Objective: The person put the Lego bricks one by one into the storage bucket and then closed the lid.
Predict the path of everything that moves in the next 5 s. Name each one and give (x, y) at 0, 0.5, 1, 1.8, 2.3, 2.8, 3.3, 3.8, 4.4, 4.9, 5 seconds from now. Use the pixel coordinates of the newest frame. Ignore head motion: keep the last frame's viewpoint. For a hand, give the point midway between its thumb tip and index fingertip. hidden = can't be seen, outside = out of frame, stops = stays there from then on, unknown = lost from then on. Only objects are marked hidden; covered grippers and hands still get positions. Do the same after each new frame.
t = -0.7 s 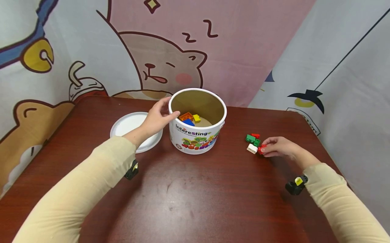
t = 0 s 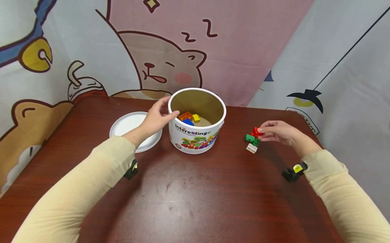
red square Lego brick: (258, 131) (250, 115) (232, 103) (208, 110) hidden hidden hidden hidden hidden hidden hidden
white Lego brick: (252, 148) (252, 148) (252, 148) (252, 148) (252, 148) (252, 148) (252, 148) (250, 148) (252, 143) (254, 132) (253, 129)
right hand: (263, 129) (256, 113) (239, 100) (222, 99) (241, 104) (256, 130) (260, 145) (255, 149) (257, 143) (260, 132) (260, 129)

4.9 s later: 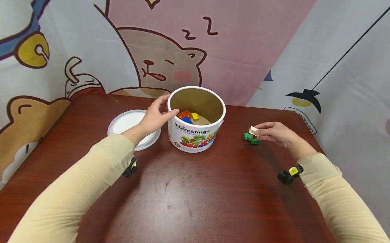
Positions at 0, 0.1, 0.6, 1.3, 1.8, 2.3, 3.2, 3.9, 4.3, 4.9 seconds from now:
white Lego brick: (254, 131) (253, 128) (247, 110) (223, 99) (196, 113) stops
green Lego brick: (255, 142) (255, 142) (255, 142) (255, 142) (255, 142) (255, 142) (255, 142) (253, 142) (256, 135) (258, 120)
right hand: (259, 131) (259, 128) (252, 110) (228, 98) (228, 97) (257, 112) (260, 138) (259, 142) (261, 136) (265, 120)

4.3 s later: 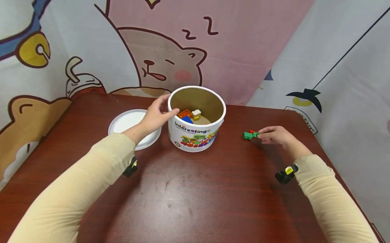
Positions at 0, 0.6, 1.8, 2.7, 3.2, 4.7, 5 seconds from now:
green Lego brick: (256, 135) (258, 120) (219, 97) (203, 120) stops
green square Lego brick: (247, 136) (247, 136) (247, 136) (247, 136) (247, 136) (243, 134) (243, 128)
right hand: (261, 135) (265, 120) (227, 97) (237, 98) (259, 125) (250, 133) (250, 128)

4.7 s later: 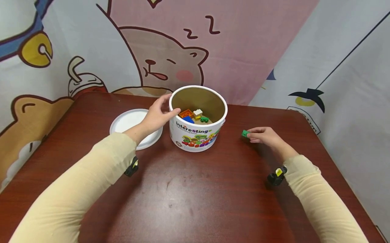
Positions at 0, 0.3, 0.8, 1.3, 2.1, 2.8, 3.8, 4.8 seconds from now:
green square Lego brick: (245, 134) (245, 128) (246, 117) (245, 102) (221, 96) (201, 123) stops
right hand: (251, 133) (252, 127) (252, 116) (251, 102) (228, 95) (218, 97) (255, 120) (256, 134)

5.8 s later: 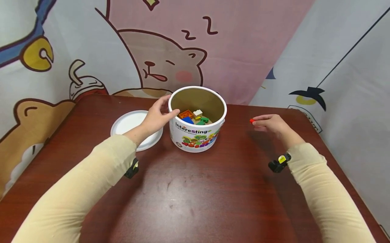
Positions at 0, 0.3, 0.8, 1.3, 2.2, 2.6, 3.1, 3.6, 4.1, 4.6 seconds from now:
small red Lego brick: (252, 121) (251, 114) (248, 102) (240, 93) (216, 96) (214, 104) hidden hidden hidden hidden
left hand: (180, 103) (179, 103) (180, 103) (180, 103) (180, 103) (180, 103) (178, 102) (160, 92) (132, 89) (117, 97)
right hand: (256, 121) (255, 115) (253, 102) (245, 93) (221, 98) (221, 97) (218, 88) (205, 74) (173, 75) (144, 95)

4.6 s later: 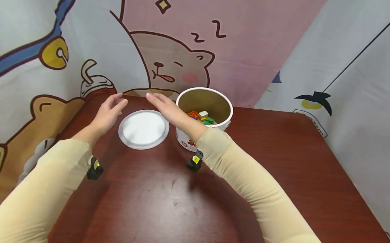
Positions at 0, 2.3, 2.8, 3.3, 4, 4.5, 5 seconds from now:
white round bucket lid: (144, 129) (124, 114) (130, 103) (150, 98) (188, 89) (206, 85) (208, 65)
left hand: (127, 96) (101, 99) (108, 87) (128, 85) (160, 82) (178, 79) (178, 73)
right hand: (154, 94) (156, 112) (165, 98) (184, 89) (223, 81) (239, 83) (241, 75)

